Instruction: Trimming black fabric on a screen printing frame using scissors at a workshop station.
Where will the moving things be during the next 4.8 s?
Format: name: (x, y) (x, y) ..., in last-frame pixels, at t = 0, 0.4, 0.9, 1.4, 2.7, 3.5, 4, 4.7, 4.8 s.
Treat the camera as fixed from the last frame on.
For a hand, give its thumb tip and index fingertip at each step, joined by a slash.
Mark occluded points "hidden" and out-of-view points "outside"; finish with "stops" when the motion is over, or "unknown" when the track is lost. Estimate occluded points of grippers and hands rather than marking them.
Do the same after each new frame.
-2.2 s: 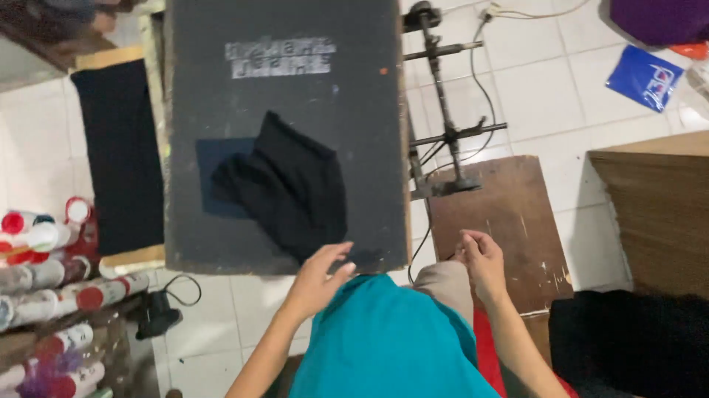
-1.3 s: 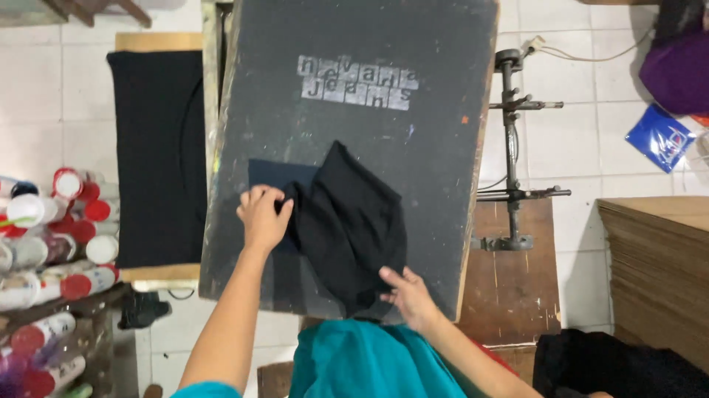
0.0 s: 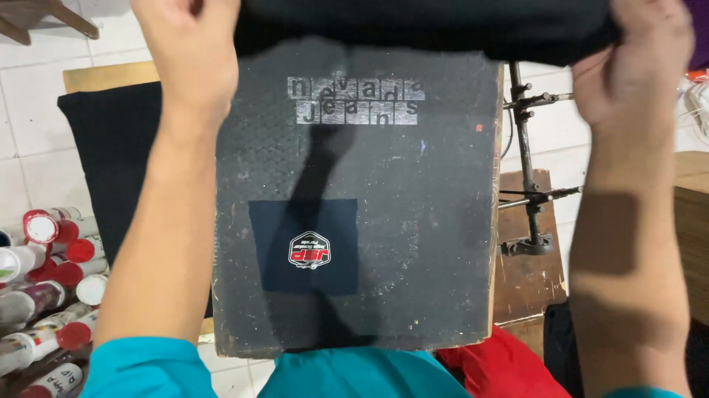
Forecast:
black fabric piece: (421, 24) (399, 98) (398, 102) (395, 123) (389, 128) (416, 40) outside (391, 91) (391, 91)
left hand: outside/(218, 22) (310, 141)/(314, 124) (312, 157)/(315, 142) (312, 169)/(317, 158) (321, 169)/(311, 163) (309, 49)/(297, 28) outside (316, 156)/(316, 141) (318, 160)/(317, 145)
right hand: (592, 3)/outside (489, 112)/(494, 102) (464, 172)/(465, 161) (468, 183)/(468, 169) (457, 176)/(458, 164) (591, 5)/outside unknown

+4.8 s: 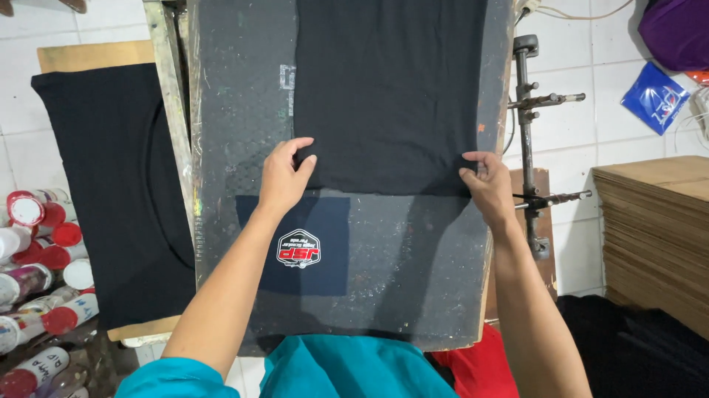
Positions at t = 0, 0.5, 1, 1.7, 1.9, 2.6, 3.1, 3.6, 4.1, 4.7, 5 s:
black fabric piece: (388, 88) (389, 102) (388, 92) (389, 85) (385, 89) (386, 92) (388, 93) (386, 94) (370, 91) (381, 84) (388, 88)
left hand: (309, 158)/(308, 142) (302, 170)/(306, 165) (300, 176)/(303, 173) (298, 181)/(299, 178) (296, 184)/(297, 181) outside outside outside (480, 22)/outside (472, 164)/(479, 122) (457, 227)/(472, 184)
right hand: (465, 173)/(467, 158) (467, 181)/(467, 170) (469, 184)/(467, 174) (464, 192)/(463, 180) (463, 198)/(465, 186) (502, 7)/(507, 0) outside outside (493, 5)/outside (469, 157)/(486, 122) (485, 203)/(494, 175)

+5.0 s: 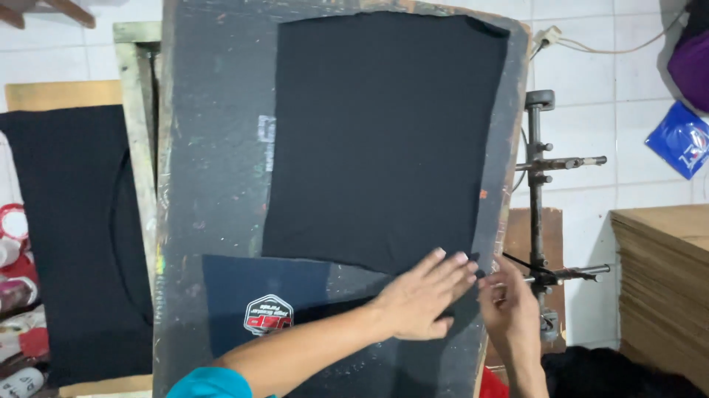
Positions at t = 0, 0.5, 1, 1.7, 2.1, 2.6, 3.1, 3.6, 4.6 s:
left hand: (448, 316)/(469, 267) (268, 159)/(247, 135) (271, 136)/(264, 143) (270, 179)/(265, 166) (235, 231)/(236, 220) (355, 251)/(377, 220) (357, 174)/(361, 125) (359, 57)/(350, 11) (289, 250)/(258, 201)
right hand: (483, 287)/(495, 254) (388, 187)/(405, 143) (284, 131)/(276, 87) (274, 192)/(250, 156) (261, 299)/(242, 259) (368, 342)/(339, 308) (422, 170)/(440, 129) (432, 60)/(456, 21) (435, 284)/(469, 259)

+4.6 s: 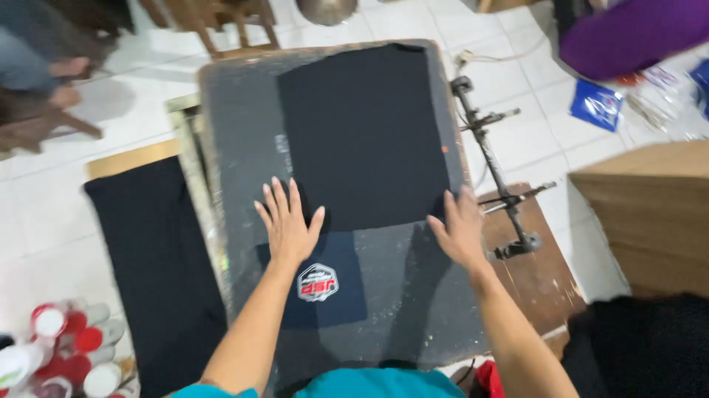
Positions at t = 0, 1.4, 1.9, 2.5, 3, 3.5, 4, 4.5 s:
black fabric piece: (366, 138) (376, 155) (392, 159) (458, 168) (391, 141) (329, 72) (294, 51) (283, 94)
dark gray printing board with logo patch: (343, 199) (347, 220) (383, 208) (452, 206) (394, 181) (344, 120) (313, 101) (294, 137)
left hand: (321, 215)/(291, 188) (219, 357)/(226, 375) (267, 353)/(270, 347) (372, 271)/(367, 277) (349, 252)/(355, 266) (303, 190)/(308, 202) (274, 161)/(279, 176) (265, 183)/(269, 198)
right hand: (432, 220)/(449, 194) (513, 288)/(524, 315) (529, 270)/(531, 291) (576, 257)/(582, 264) (494, 176)/(495, 190) (438, 94)/(445, 108) (402, 69)/(412, 84) (366, 105)/(373, 117)

